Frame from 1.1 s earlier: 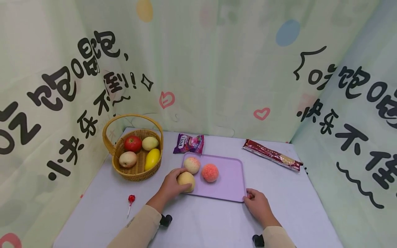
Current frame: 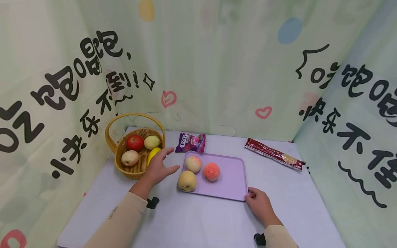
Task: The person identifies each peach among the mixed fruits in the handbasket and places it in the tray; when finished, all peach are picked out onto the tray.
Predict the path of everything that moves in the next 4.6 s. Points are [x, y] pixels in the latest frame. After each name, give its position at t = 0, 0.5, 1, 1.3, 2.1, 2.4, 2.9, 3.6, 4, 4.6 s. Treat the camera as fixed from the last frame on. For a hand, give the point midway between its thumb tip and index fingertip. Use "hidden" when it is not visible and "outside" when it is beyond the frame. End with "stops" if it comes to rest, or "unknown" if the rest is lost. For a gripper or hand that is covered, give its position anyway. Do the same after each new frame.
pale pink-blushed peach: [130, 158] [130, 158] [130, 158] [130, 158] [130, 158] [134, 159] [134, 159] [134, 155] [134, 153] [135, 151]
left hand: [183, 157] [166, 145] [151, 139] [147, 139] [145, 150] [144, 154] [144, 158] [145, 155] [145, 150] [145, 146]

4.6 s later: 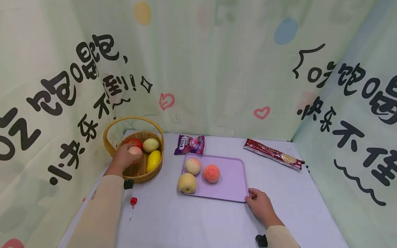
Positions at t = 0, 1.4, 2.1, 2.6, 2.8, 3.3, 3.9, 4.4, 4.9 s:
pale pink-blushed peach: [134, 154] [171, 151] [192, 164] [202, 175] [206, 179] [211, 185] [213, 188] stops
left hand: [144, 149] [181, 148] [203, 162] [213, 173] [216, 176] [221, 183] stops

